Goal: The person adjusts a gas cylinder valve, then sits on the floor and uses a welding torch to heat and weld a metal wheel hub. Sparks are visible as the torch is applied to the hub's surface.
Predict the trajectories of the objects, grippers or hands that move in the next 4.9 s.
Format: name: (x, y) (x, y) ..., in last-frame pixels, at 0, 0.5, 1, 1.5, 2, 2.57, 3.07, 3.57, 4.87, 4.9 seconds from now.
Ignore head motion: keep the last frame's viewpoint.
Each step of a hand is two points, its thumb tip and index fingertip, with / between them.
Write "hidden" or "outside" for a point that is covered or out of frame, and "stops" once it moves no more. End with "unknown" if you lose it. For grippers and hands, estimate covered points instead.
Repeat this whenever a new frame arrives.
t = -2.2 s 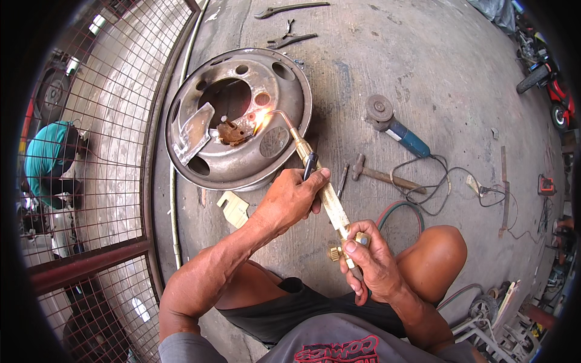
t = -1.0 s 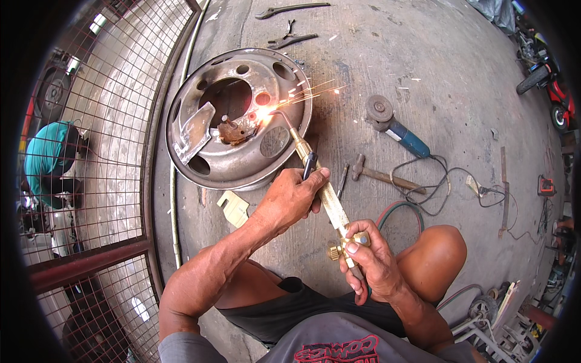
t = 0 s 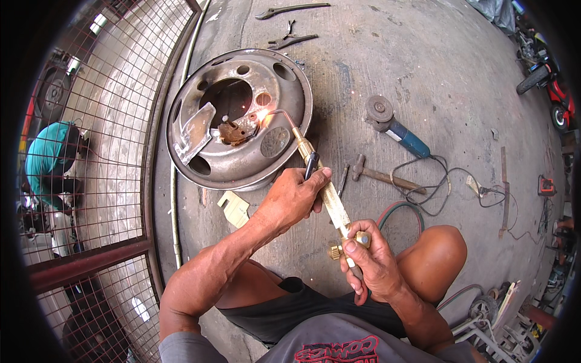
brass welding torch: (326, 189) (326, 189) (326, 189) (327, 179) (325, 180) (324, 202) (333, 204) (330, 179) stops
black lighter: (311, 165) (311, 165) (312, 165) (311, 158) (307, 155) (313, 184) (322, 191) (324, 195) hidden hidden
left hand: (329, 171)/(317, 198) (329, 171)/(318, 199) (329, 172)/(317, 202) (329, 159)/(320, 187) (326, 155)/(318, 185) (331, 186)/(320, 215) (340, 196)/(327, 223) (346, 194)/(339, 216) (377, 260)/(393, 233) (380, 262)/(398, 230)
right hand: (348, 241)/(348, 237) (348, 241)/(348, 238) (349, 244)/(349, 236) (364, 220)/(354, 223) (361, 204)/(349, 217) (363, 239)/(353, 244) (363, 262)/(358, 257) (359, 279)/(368, 260) (382, 267)/(385, 233) (383, 267)/(386, 233)

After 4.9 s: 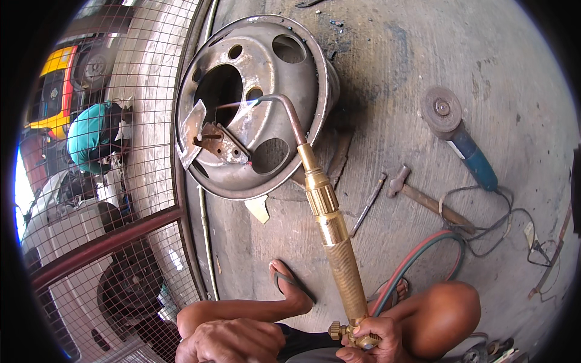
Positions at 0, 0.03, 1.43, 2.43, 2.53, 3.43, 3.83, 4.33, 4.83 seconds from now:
brass welding torch: (327, 218) (329, 219) (304, 247) (302, 249) (302, 249) (303, 249) (303, 248) (303, 247) (307, 241)
left hand: outside outside (307, 263)/(300, 280) (307, 266)/(296, 286) stops
right hand: (334, 351)/(356, 324) (335, 352)/(357, 325) (311, 336)/(322, 324) stops

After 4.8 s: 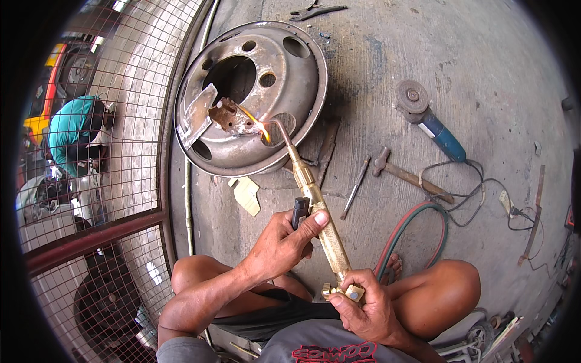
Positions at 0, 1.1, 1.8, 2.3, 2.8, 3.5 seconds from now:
brass welding torch: (315, 202) (315, 198) (309, 181) (363, 155) (374, 169) (208, 182)
black lighter: hidden (302, 211) (297, 197) (337, 222) (337, 281) (291, 310)
right hand: (331, 299)/(341, 286) (332, 299)/(343, 283) (338, 278)/(346, 264) (368, 288)/(381, 264) (378, 298)/(383, 273) (306, 335)/(311, 289)

